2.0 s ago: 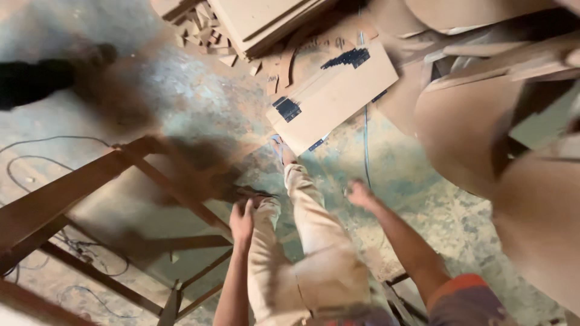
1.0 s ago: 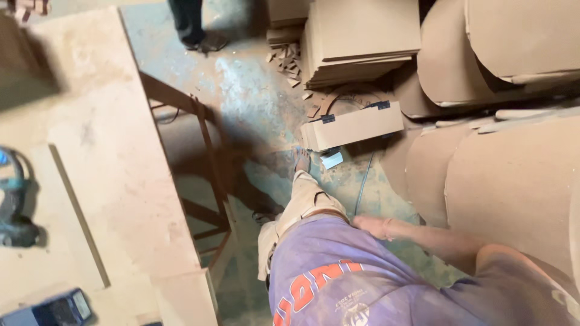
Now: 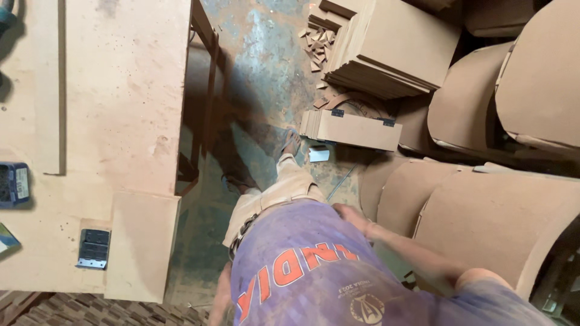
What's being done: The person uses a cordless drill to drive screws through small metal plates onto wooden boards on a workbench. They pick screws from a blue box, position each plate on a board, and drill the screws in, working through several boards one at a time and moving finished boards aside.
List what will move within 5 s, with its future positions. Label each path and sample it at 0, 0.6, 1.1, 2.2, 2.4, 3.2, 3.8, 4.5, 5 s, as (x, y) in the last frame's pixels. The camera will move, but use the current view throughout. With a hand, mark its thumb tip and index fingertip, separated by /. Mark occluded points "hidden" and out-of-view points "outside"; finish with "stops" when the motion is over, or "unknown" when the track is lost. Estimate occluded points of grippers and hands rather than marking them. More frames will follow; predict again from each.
long pale wooden board: hidden hidden hidden outside outside (94, 100) stops
short wooden board: (141, 246) (141, 246) (141, 246) (141, 246) (141, 246) (141, 246) (150, 235) (177, 164) (179, 107)
left hand: (233, 260)/(245, 257) (242, 271)/(241, 264) (220, 272)/(219, 270) (200, 185)/(205, 190) (217, 171)/(221, 175) (189, 235)/(192, 237) (134, 280)/(124, 308) (174, 208)/(170, 218) (172, 149)/(166, 161)
right hand: (329, 220)/(330, 211) (352, 226)/(341, 210) (321, 174)/(323, 183) outside outside (145, 65)/(96, 68) (174, 170)/(142, 164) (196, 108)/(194, 112) (204, 60)/(188, 55)

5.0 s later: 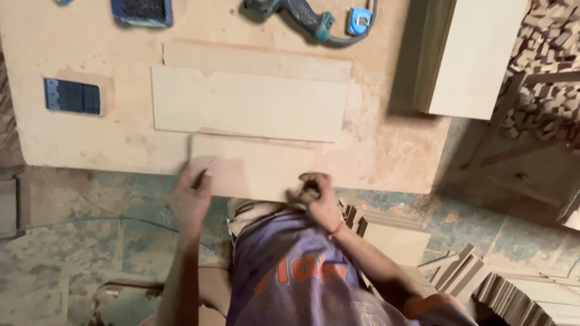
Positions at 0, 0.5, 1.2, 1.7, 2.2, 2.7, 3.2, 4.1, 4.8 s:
short wooden board: (256, 169) (286, 166) stops
small black metal hinge: hidden hidden hidden hidden (92, 106) (286, 117) (309, 122) (311, 132) (312, 125)
left hand: (210, 173)/(197, 162) (241, 172)/(236, 165) (183, 114)/(174, 109) (74, 92)/(52, 84) (99, 97)/(96, 94) (278, 130)/(280, 115) (301, 124)/(306, 113) (306, 134)/(306, 130) (301, 128)/(303, 119)
right hand: (300, 195)/(303, 180) (328, 184)/(332, 175) (317, 75)/(330, 51) (295, 36)/outside (297, 50)/(305, 21) (286, 120)/(283, 115) (314, 125)/(309, 117) (342, 133)/(346, 125) (340, 136)/(341, 129)

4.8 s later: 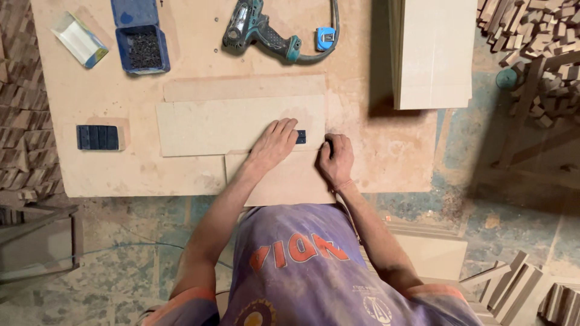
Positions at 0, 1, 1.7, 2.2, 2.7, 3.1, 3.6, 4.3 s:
small black metal hinge: (299, 137) (299, 149) (300, 150) (306, 150) stops
left hand: (289, 141)/(290, 132) (297, 157)/(297, 151) (301, 162)/(298, 152) (306, 163)/(303, 156) (310, 165)/(300, 158) (307, 163)/(298, 158) (306, 164)/(296, 158) (310, 164)/(302, 157)
right hand: (327, 144)/(326, 137) (327, 146)/(327, 139) (327, 146)/(327, 139) (281, 72)/(281, 61) (149, 44)/(145, 42) (155, 46)/(149, 40) (151, 47)/(147, 42) outside

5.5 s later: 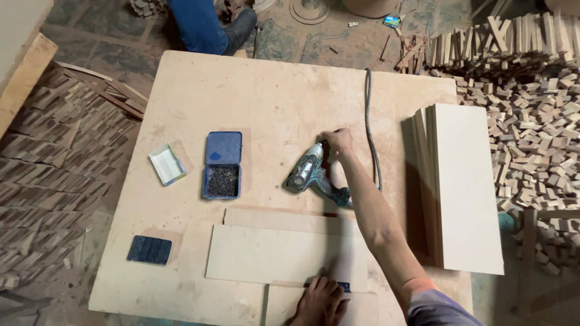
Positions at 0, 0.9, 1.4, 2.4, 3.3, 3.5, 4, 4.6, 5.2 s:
corded teal drill: (310, 172) (310, 172) (310, 172) (310, 172) (310, 174) (326, 196) (421, 307) outside (400, 325)
small black screw: hidden (330, 134) (328, 134) (326, 134) (327, 136) (333, 141) (369, 235) (359, 281) (354, 285)
left hand: (347, 304)/(339, 296) (346, 302)/(340, 294) (347, 302)/(340, 295) (346, 303)/(338, 296) (354, 309)/(343, 290) (354, 309)/(341, 288) (347, 303)/(339, 288) (340, 295)/(340, 288) (351, 319)/(340, 291)
right hand: (320, 130)/(325, 137) (339, 120)/(337, 122) (337, 126)/(333, 121) (324, 126)/(324, 126) (318, 189)/(322, 164) (333, 218)/(344, 192) (417, 324)/(410, 302) outside outside

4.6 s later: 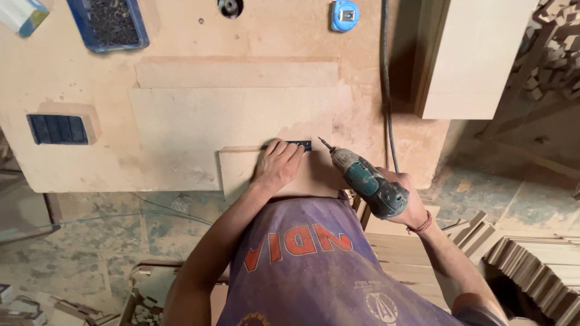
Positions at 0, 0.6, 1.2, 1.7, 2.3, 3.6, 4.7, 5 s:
corded teal drill: (367, 183) (359, 181) (352, 180) (351, 181) (348, 181) (356, 186) (347, 180) (341, 176)
small black screw: (321, 139) (315, 143) (311, 146) (310, 147) (310, 147) (324, 155) hidden hidden
left hand: (301, 154)/(301, 147) (313, 172)/(302, 148) (304, 165)/(307, 149) (304, 164)/(308, 150) (305, 163)/(308, 151) (319, 169)/(310, 160) (317, 167)/(309, 162) (313, 167)/(311, 155)
right hand: (368, 198)/(363, 184) (363, 197)/(357, 183) (359, 200)/(352, 176) (357, 202)/(351, 178) (354, 202)/(349, 179) (389, 205)/(390, 177) (366, 198)/(376, 167) (353, 193)/(348, 160)

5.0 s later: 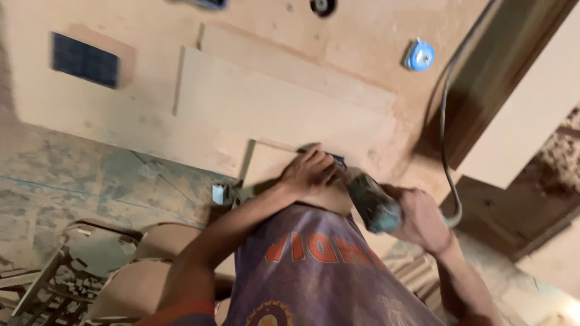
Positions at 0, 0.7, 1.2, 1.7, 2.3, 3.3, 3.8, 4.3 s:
corded teal drill: (372, 201) (397, 202) (384, 205) (370, 222) (361, 225) (364, 208) stops
small black screw: hidden hidden hidden (325, 160) (331, 173) (336, 164) stops
right hand: (378, 220)/(380, 187) (389, 220)/(396, 200) (381, 222)/(385, 200) (371, 234)/(369, 218) (363, 236)/(365, 208) (360, 220)/(366, 198) (364, 230)/(380, 199) (370, 232)/(388, 197)

